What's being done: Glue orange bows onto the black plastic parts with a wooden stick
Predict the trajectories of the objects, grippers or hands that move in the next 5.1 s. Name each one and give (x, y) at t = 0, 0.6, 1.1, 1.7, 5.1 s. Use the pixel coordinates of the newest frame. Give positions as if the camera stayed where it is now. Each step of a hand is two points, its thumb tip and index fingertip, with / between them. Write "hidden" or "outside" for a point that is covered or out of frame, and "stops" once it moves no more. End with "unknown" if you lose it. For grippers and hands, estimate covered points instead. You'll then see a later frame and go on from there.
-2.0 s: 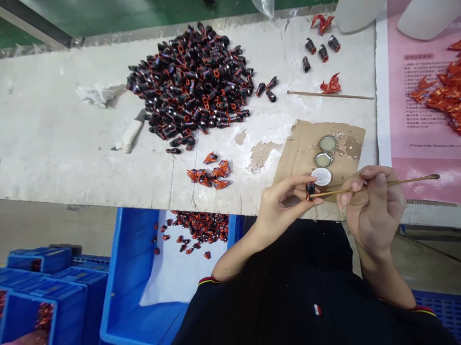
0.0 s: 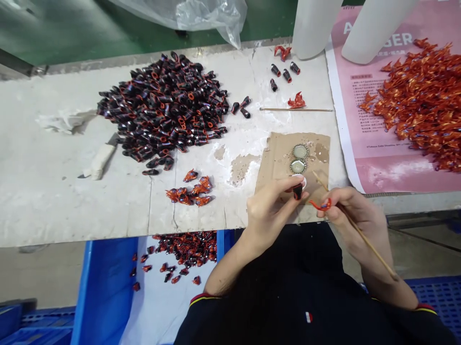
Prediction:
wooden stick: (356, 226) (343, 227) (335, 218) (331, 215) hidden
black plastic part: (297, 191) (309, 199) (302, 201) (301, 206) hidden
orange bow: (322, 205) (311, 203) (304, 205) (303, 209) hidden
left hand: (302, 196)/(305, 182) (315, 219)/(318, 193) (314, 215)/(312, 190) (309, 214)/(313, 201) (170, 168)/(167, 165)
right hand: (324, 204)/(324, 209) (309, 202)/(313, 209) (307, 206)/(310, 209) (301, 206)/(310, 211) unknown

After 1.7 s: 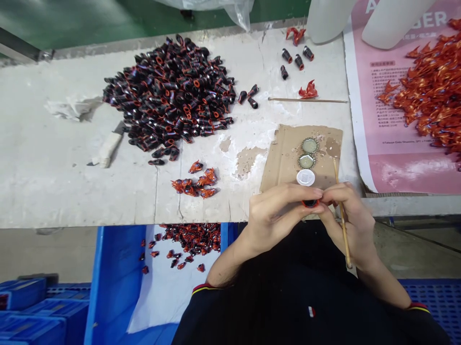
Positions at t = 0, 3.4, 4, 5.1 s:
wooden stick: (342, 214) hidden (376, 173) (361, 182)
black plastic part: hidden (165, 158) (285, 190) (295, 192)
left hand: (318, 211)/(325, 199) (176, 158)/(172, 155) (298, 202)/(293, 177) (311, 206)/(303, 180)

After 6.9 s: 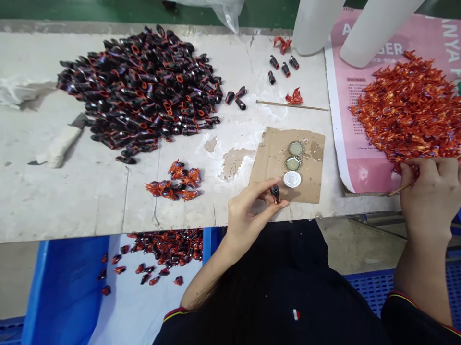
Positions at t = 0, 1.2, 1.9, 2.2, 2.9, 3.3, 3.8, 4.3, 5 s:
wooden stick: (418, 182) (321, 208) (318, 211) (314, 211) (314, 220) (309, 209) (349, 209) (349, 197) (348, 186)
black plastic part: (275, 194) (293, 194) (295, 207) (288, 209) (285, 214) (213, 186) (218, 188) stops
orange bow: hidden (296, 192) (297, 210) (290, 212) (290, 215) (218, 187) (223, 185) stops
black plastic part: hidden hidden hidden hidden hidden hidden (190, 131) (227, 175) (281, 196)
left hand: (287, 204)/(282, 181) (290, 206)/(303, 179) (299, 216)/(303, 204) (298, 221)/(296, 208) (298, 230)/(292, 215) (225, 191)/(220, 181) (193, 139)/(197, 130) (228, 181)/(232, 166) (290, 207)/(289, 179)
right hand: (399, 167)/(406, 165) (298, 204)/(293, 205) (292, 209)/(297, 215) (287, 211)/(296, 210) (291, 215)/(284, 217) (284, 208)/(280, 189) (329, 194)/(314, 175) (314, 185)/(330, 167) (341, 176)/(342, 163)

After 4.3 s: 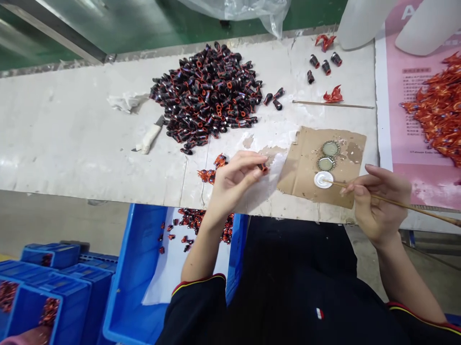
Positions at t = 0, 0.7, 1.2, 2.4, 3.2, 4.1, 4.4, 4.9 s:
wooden stick: (393, 202) (392, 189) (383, 193) (413, 202) outside (356, 215) (352, 214) (347, 217)
black plastic part: (263, 168) (312, 193) (313, 194) (308, 191) (301, 187) (320, 197) (319, 195) (325, 202)
orange bow: hidden hidden hidden hidden hidden (322, 196) (322, 193) (324, 206)
left hand: (263, 173)/(268, 160) (320, 205)/(322, 177) (320, 205)/(322, 178) (315, 202)/(317, 174) (305, 198)/(306, 172) (322, 203)/(332, 177) (319, 205)/(332, 181) (328, 216)/(333, 198)
right hand: (349, 187)/(371, 168) (384, 178)/(388, 164) (366, 182)/(372, 169) (393, 196)/(401, 184) outside (329, 206)/(328, 203) (323, 206)/(322, 204) (322, 206)/(326, 217)

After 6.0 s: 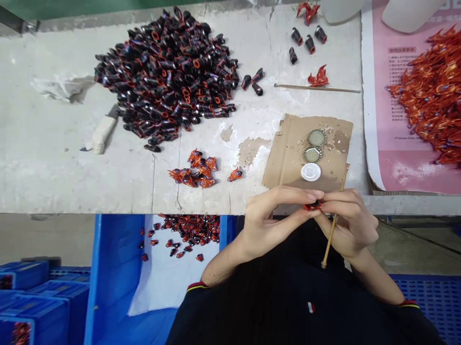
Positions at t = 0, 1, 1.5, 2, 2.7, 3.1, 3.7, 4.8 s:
wooden stick: (336, 216) (338, 214) (340, 215) (343, 222) (337, 218) (336, 219) (336, 208) (377, 190)
black plastic part: (313, 204) (308, 194) (305, 201) (311, 207) (313, 216) (311, 203) (260, 182) (210, 152)
orange bow: (312, 208) (313, 196) (313, 203) (315, 210) (319, 215) (312, 208) (265, 184) (210, 161)
left hand: (317, 218)/(320, 202) (323, 209)/(294, 210) (326, 219)/(285, 205) (332, 230)/(318, 199) (333, 232)/(313, 235) (326, 223)/(319, 198) (269, 188)/(259, 179) (269, 186)/(267, 173)
right hand: (311, 202)/(315, 213) (309, 199)/(319, 203) (313, 209)/(309, 208) (313, 215)/(307, 204) (311, 219)/(306, 214) (309, 218)/(301, 207) (310, 200)/(304, 192) (335, 178)/(346, 162)

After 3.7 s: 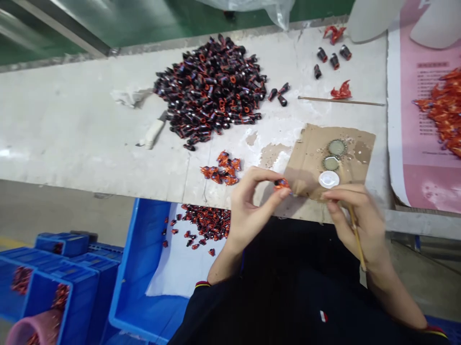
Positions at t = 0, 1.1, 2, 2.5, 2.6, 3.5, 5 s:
wooden stick: (352, 215) (397, 201) (390, 190) (388, 188) (387, 188) (384, 190) hidden
black plastic part: (279, 183) (236, 153) stops
orange bow: (283, 186) (235, 162) stops
black plastic part: hidden (281, 178) (318, 192) (319, 192) (319, 193) (318, 191) (311, 191)
left hand: (288, 188)/(280, 180) (288, 187)/(288, 175) (330, 207)/(326, 186) (329, 207)/(327, 188) (328, 207)/(327, 187) (332, 206)/(324, 186) (323, 201)/(316, 183)
right hand: (326, 205)/(321, 196) (352, 187)/(364, 171) (373, 179)/(376, 178) (372, 176)/(374, 177) (372, 177)/(374, 177) (368, 179)/(369, 180) unknown

